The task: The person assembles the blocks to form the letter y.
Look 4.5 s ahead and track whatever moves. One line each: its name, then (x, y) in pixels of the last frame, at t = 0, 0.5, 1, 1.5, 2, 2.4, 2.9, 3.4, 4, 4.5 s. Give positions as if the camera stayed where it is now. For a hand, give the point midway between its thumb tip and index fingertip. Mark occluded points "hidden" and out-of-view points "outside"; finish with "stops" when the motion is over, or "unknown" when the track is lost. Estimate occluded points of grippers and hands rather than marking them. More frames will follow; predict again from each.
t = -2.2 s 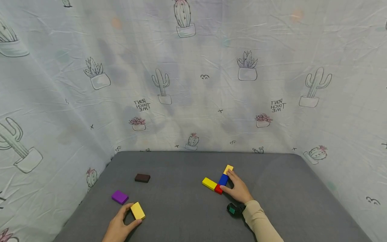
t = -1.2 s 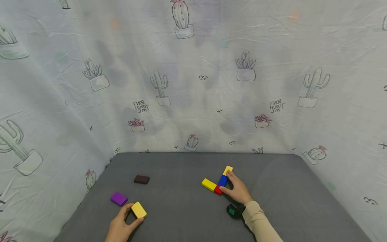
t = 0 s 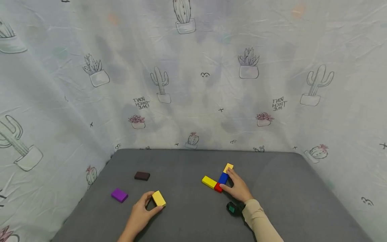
pale yellow block: (159, 199) (173, 191) (185, 184) (192, 180) (194, 176) (196, 174) stops
left hand: (156, 200) (171, 193) (182, 185) (190, 181) (192, 178) (194, 175) (195, 176) (195, 177) (192, 175) (184, 177)

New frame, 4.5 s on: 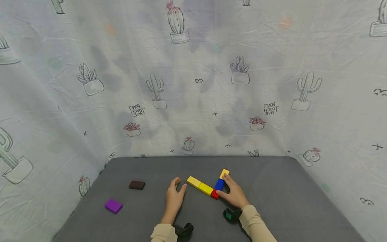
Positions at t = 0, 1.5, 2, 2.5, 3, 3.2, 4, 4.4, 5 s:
purple block: (114, 206) (114, 206) (114, 206) (115, 205) (115, 205) (116, 205) (114, 204) (113, 203) (124, 196)
left hand: (180, 182) (115, 191) (108, 199) (111, 204) (112, 205) (113, 205) (109, 205) (109, 204) (121, 196)

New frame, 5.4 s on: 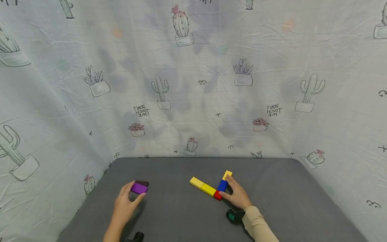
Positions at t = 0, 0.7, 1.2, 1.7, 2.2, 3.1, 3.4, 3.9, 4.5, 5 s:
purple block: (139, 189) (165, 189) (191, 198) (206, 202) (211, 207) (210, 206) (208, 205) (213, 204) stops
left hand: (136, 188) (163, 188) (191, 198) (206, 201) (211, 209) (208, 207) (205, 206) (209, 205) (210, 205) (202, 199)

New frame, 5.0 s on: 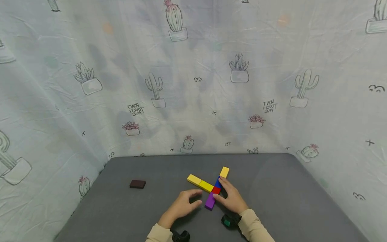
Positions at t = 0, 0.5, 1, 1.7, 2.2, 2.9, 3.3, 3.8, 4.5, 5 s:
left hand: (201, 198) (184, 187) (144, 180) (131, 185) (132, 185) (133, 186) (133, 187) (129, 188) (133, 182) (140, 182)

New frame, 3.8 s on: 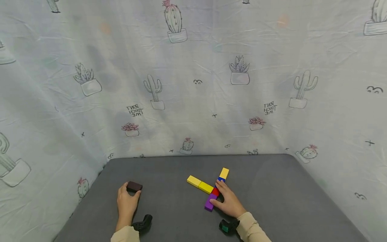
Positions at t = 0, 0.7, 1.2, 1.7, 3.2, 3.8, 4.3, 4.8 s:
dark brown block: (134, 187) (138, 182) (144, 181) (155, 182) (193, 209) (199, 217) stops
left hand: (129, 189) (132, 184) (139, 183) (151, 184) (192, 210) (198, 218) stops

